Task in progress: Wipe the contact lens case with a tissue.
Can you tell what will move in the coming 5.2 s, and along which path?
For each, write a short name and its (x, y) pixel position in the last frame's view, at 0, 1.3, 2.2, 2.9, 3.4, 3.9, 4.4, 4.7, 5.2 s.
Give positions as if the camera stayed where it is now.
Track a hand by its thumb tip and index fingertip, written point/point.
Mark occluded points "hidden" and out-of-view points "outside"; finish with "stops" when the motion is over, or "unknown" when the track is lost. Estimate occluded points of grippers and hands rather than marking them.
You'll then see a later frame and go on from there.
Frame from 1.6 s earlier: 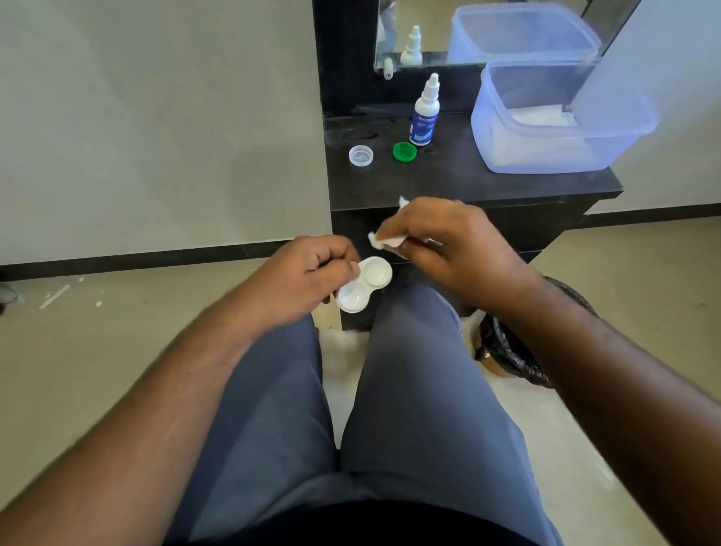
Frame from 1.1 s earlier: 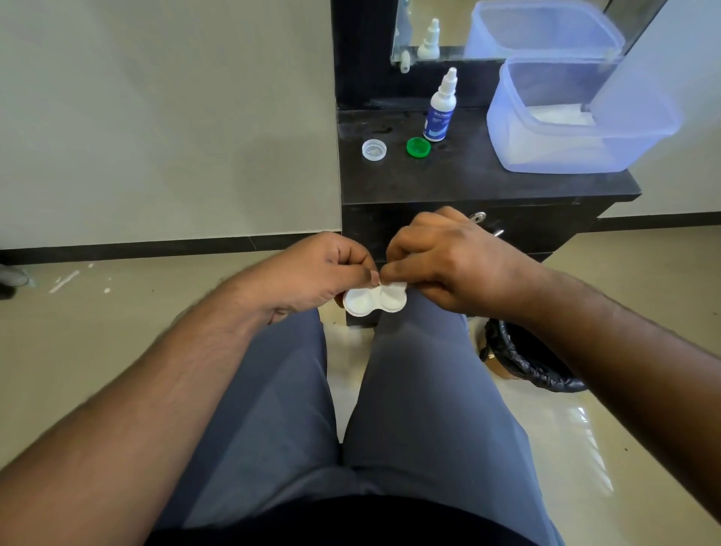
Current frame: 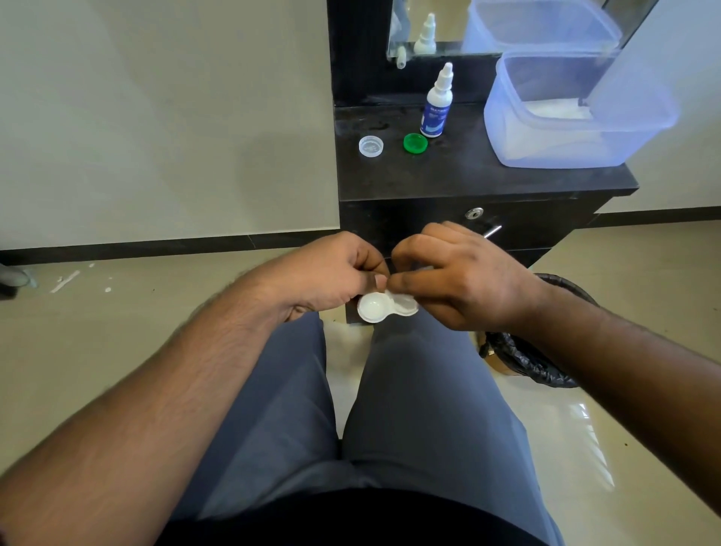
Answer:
white contact lens case: (388, 304) (395, 254) (381, 252) (379, 253) (378, 264) (378, 256) (366, 236) (370, 249) (367, 264)
white tissue: (403, 299) (412, 308) (404, 294) (407, 293) (412, 300) (414, 293) (408, 278) (394, 267) (425, 339)
left hand: (391, 284)/(388, 300) (384, 256)/(387, 255) (377, 258)/(379, 255) (375, 266)/(376, 268) (366, 272)/(363, 276) (368, 263)/(367, 269) (360, 243)/(360, 249) (358, 251)/(364, 257) (354, 256)/(364, 268)
right hand: (402, 280)/(382, 278) (410, 256)/(401, 245) (397, 250)/(386, 239) (395, 252)/(387, 247) (390, 262)/(394, 257) (395, 263)/(396, 255) (406, 247)/(399, 235) (405, 265)/(391, 254) (389, 278)/(379, 271)

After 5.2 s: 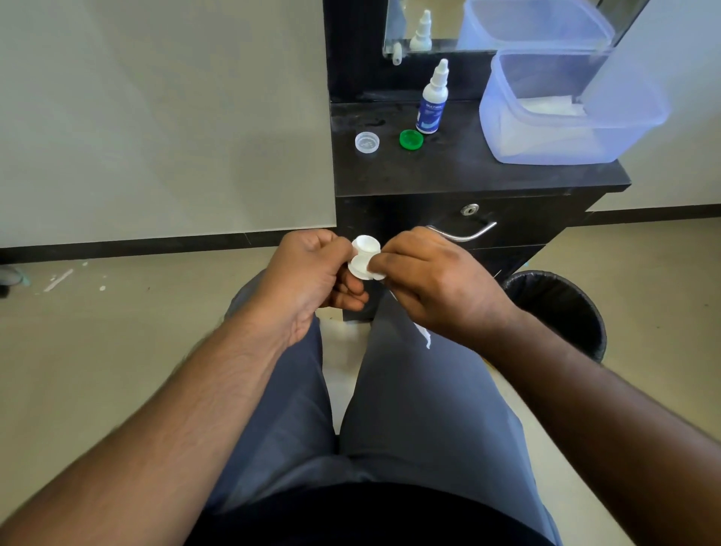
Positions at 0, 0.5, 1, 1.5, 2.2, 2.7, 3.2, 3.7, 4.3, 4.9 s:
white contact lens case: (364, 258) (366, 241) (354, 235) (351, 244) (372, 251) (362, 284) (382, 273) (369, 264) (371, 265) (352, 251)
white tissue: (421, 332) (411, 320) (377, 307) (372, 272) (422, 317) (403, 310) (404, 278) (390, 297) (394, 288) (371, 297)
left hand: (351, 250)/(361, 262) (361, 254)/(375, 262) (352, 254)/(354, 277) (339, 258)/(352, 271) (363, 250)/(368, 259) (353, 279)/(360, 288) (367, 274)/(373, 285) (354, 261)/(360, 274) (357, 264)/(365, 274) (341, 255)/(350, 264)
right hand: (386, 271)/(375, 265) (386, 261)/(388, 265) (373, 249)/(369, 251) (376, 260)/(381, 262) (385, 266)/(386, 267) (382, 264)/(377, 268) (402, 249)/(405, 239) (395, 257)/(388, 246) (392, 262)/(384, 250) (379, 268)/(371, 251)

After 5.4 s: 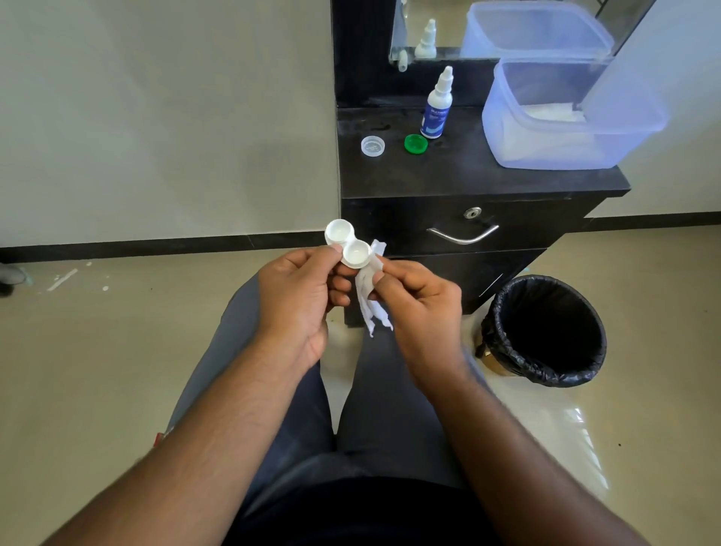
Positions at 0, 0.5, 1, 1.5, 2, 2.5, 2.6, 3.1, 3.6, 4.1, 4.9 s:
white contact lens case: (348, 244) (347, 238) (362, 244) (360, 239) (369, 249) (366, 272) (364, 276) (373, 284) (368, 287) (372, 286) (376, 277)
white tissue: (371, 293) (368, 285) (375, 287) (365, 305) (377, 294) (390, 311) (390, 316) (384, 328) (394, 304) (401, 276) (397, 294)
left hand: (342, 252)/(348, 260) (348, 250)/(356, 253) (364, 259)/(366, 257) (365, 257)/(360, 269) (375, 268)/(373, 277) (356, 278)/(355, 287) (353, 276)/(350, 289) (359, 282)/(353, 294) (356, 286)/(342, 297) (368, 279)/(365, 285) (375, 267)/(370, 267)
right hand: (379, 277)/(371, 258) (383, 264)/(379, 241) (394, 254)/(391, 243) (376, 266)/(396, 255) (395, 261)/(419, 261) (388, 278)/(404, 270) (386, 283)/(399, 274) (389, 276)/(383, 257) (389, 265)/(381, 262) (396, 253)/(388, 240) (378, 265)/(386, 249)

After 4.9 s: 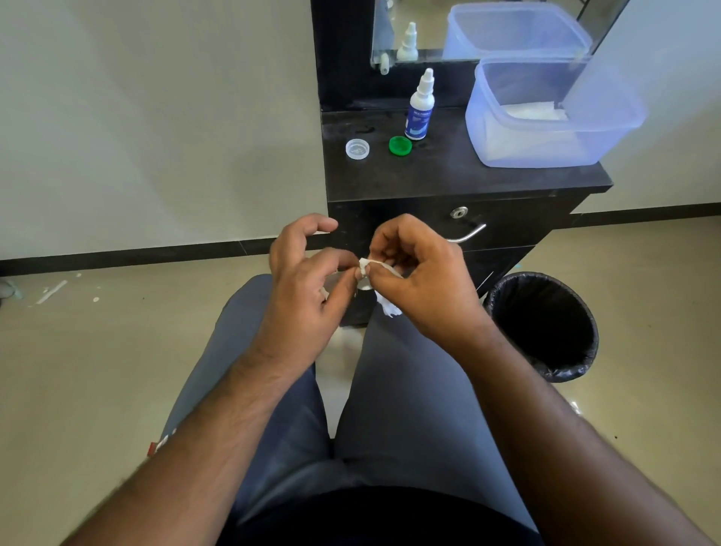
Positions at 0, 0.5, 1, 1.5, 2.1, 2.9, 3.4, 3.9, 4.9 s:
white contact lens case: (363, 279) (356, 278) (350, 269) (346, 270) (353, 262) (355, 289) (355, 298) stops
white tissue: (384, 296) (382, 292) (372, 296) (385, 301) (376, 298) (387, 296) (385, 312) (378, 308) (373, 307)
left hand: (361, 269)/(358, 269) (346, 264)/(349, 261) (338, 255)/(345, 255) (338, 257)/(346, 258) (367, 266)/(368, 254) (349, 267)/(367, 269) (352, 282)/(366, 273) (351, 286)/(361, 272) (350, 287)/(357, 270)
right hand: (364, 268)/(372, 252) (376, 266)/(380, 254) (377, 260)/(378, 240) (377, 261)/(377, 249) (372, 258)/(373, 246) (373, 262)/(371, 247) (378, 268)/(362, 263) (374, 270)/(359, 263) (367, 275)/(353, 267)

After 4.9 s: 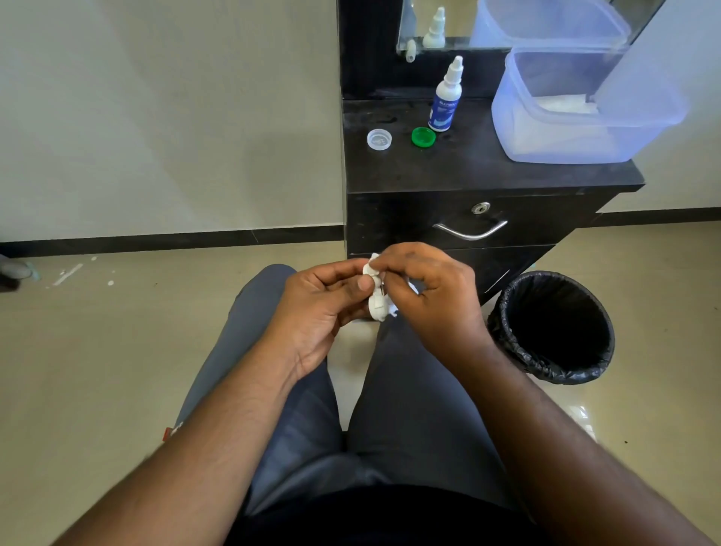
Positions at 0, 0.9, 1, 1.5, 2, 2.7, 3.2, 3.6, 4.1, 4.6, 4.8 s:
white contact lens case: (376, 293) (368, 288) (367, 290) (369, 297) (365, 290) (367, 290) (363, 282) (370, 289) stops
white tissue: (393, 302) (362, 261) (383, 311) (380, 293) (356, 267) (378, 305) (378, 300) (388, 307) (387, 313) (381, 298) (389, 307)
left hand: (371, 281)/(377, 264) (361, 282)/(363, 261) (360, 283)/(363, 264) (363, 284)/(365, 270) (357, 278)/(356, 264) (364, 286)/(355, 263) (363, 286)/(350, 264) (362, 286)/(354, 266) (358, 285)/(364, 267) (356, 282)/(359, 263) (356, 284)/(359, 264)
right hand: (389, 270)/(375, 260) (376, 268)/(364, 255) (378, 265)/(366, 255) (377, 269)/(363, 265) (378, 274)/(364, 265) (382, 272)/(368, 267) (373, 274)/(366, 272) (373, 278)/(378, 269) (375, 290)/(368, 267) (375, 281)/(368, 276) (375, 282)/(371, 277)

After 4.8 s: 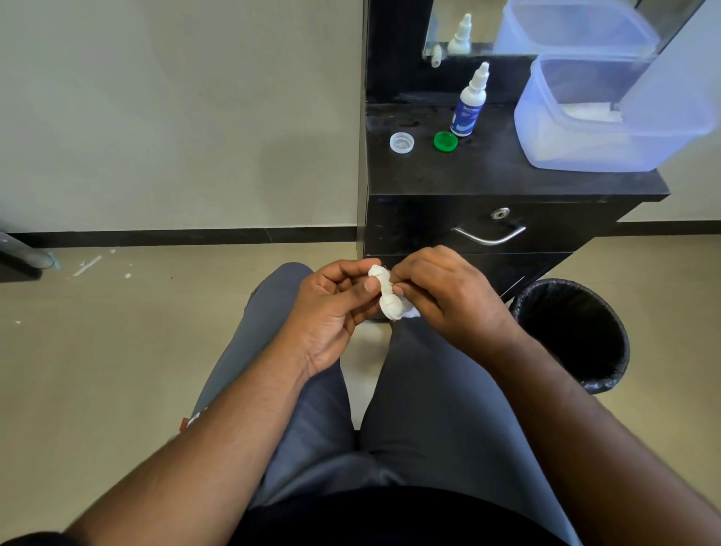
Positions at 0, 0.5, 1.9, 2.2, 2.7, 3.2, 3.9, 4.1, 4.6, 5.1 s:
white contact lens case: (386, 293) (384, 294) (387, 295) (381, 298) (384, 308) (385, 304) (373, 284) stops
white tissue: (409, 308) (403, 306) (408, 297) (394, 291) (385, 284) (391, 287) (392, 311) (402, 315) (411, 312) (379, 313)
left hand: (377, 284)/(380, 264) (372, 281)/(381, 265) (378, 285)/(390, 263) (377, 282)/(383, 265) (383, 291)/(386, 280) (378, 284)/(383, 277) (367, 272)/(373, 255) (369, 274)/(373, 254) stops
right hand: (396, 283)/(391, 278) (401, 272)/(395, 270) (398, 269)/(390, 261) (396, 275)/(382, 264) (389, 284)/(382, 272) (393, 287)/(398, 279) (380, 293)/(380, 276) (380, 302)/(370, 290) (390, 293)/(384, 281) (382, 300)/(372, 288)

